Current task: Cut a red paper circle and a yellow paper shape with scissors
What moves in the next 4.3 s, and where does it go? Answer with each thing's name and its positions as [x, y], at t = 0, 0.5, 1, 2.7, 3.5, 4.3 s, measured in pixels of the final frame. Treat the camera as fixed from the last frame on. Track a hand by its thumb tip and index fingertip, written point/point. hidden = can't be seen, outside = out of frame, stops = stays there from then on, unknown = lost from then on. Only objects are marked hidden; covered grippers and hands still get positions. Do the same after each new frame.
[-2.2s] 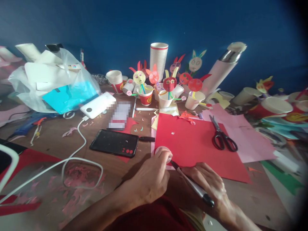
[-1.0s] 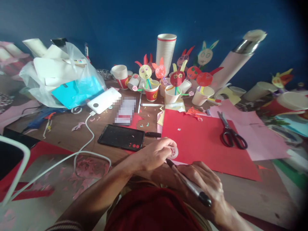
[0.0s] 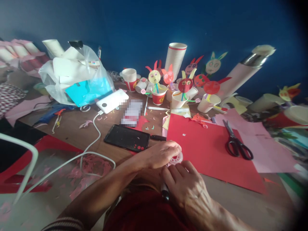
small tape roll: [176, 157] [176, 157] [172, 153] [172, 154] [173, 152] [177, 154]
black and silver marker: [165, 189] [176, 192] hidden [174, 131] [203, 151] [205, 187]
left hand: [179, 150]/[185, 159] [179, 150]/[185, 159] [185, 170]/[187, 163] [188, 176]/[186, 159] [176, 169]/[187, 156] [176, 169]/[188, 158]
right hand: [171, 176]/[165, 176] [181, 184]/[172, 185] unknown

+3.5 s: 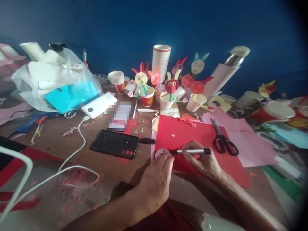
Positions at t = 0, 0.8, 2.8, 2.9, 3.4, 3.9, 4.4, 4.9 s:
small tape roll: [162, 155] [164, 157] [178, 134] [188, 134] [184, 128] [175, 120] [143, 113] [145, 118]
black and silver marker: [191, 151] [192, 190] [255, 167] [249, 161] [206, 119] [207, 124] [203, 126] [199, 131]
left hand: [165, 173]/[175, 158] [164, 173]/[176, 160] [179, 141]/[183, 119] [189, 141]/[196, 119] [186, 133]/[183, 112] [174, 126]/[179, 110] [145, 115]/[144, 102] [148, 137]/[150, 135]
right hand: [184, 152]/[184, 153] [189, 188]/[183, 184] [242, 179]/[246, 162] [242, 167]/[242, 158] [212, 123]/[204, 123] [209, 128]/[204, 126] [202, 134]/[200, 132] [199, 137]/[196, 134]

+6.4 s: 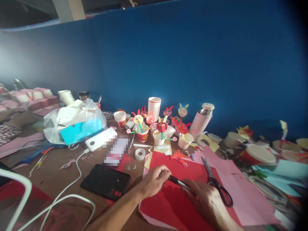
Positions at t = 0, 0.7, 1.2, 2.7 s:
black and silver marker: [183, 185] [173, 172] [154, 155] [153, 159]
black marker cap: [173, 179] [161, 165] hidden [148, 154]
large red paper sheet: [176, 191] [176, 191] [176, 191] [186, 199]
left hand: [171, 170]/[168, 179] [157, 174]/[154, 160] [146, 203]/[149, 205] [156, 197]/[159, 202]
right hand: [185, 187]/[183, 184] [178, 177]/[174, 172] [158, 155]/[156, 154] [177, 209]/[174, 211]

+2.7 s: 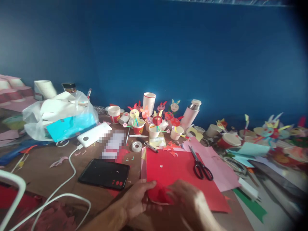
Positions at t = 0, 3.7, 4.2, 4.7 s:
large red paper sheet: [182, 176] hidden hidden [154, 110]
black-handled scissors: [199, 164] hidden [174, 157] [173, 158]

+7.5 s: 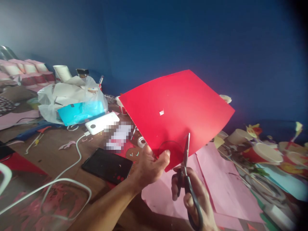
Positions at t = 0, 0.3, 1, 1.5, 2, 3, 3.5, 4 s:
large red paper sheet: [177, 116] [178, 116] [178, 117] [181, 116] [182, 116] [185, 117] [187, 117] [189, 118]
left hand: [167, 150]/[165, 159] [168, 151]/[162, 160] [168, 151]/[164, 160] [168, 153]/[163, 165] [169, 152]/[167, 157] [169, 153]/[166, 152] [169, 156]/[167, 153] [168, 155]/[159, 156]

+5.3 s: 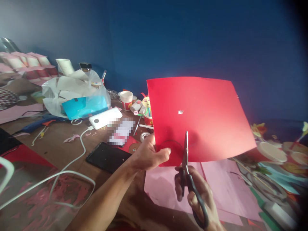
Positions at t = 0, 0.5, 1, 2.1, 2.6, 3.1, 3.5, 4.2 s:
large red paper sheet: [199, 120] [199, 121] hidden [200, 127] [197, 130] [198, 132] [198, 133] hidden
right hand: [189, 193]/[177, 171] [190, 194]/[178, 172] [188, 194]/[177, 171] [187, 195]/[175, 172] [184, 195]/[175, 173] [183, 197]/[173, 176] [184, 198]/[174, 177] [186, 195]/[176, 176]

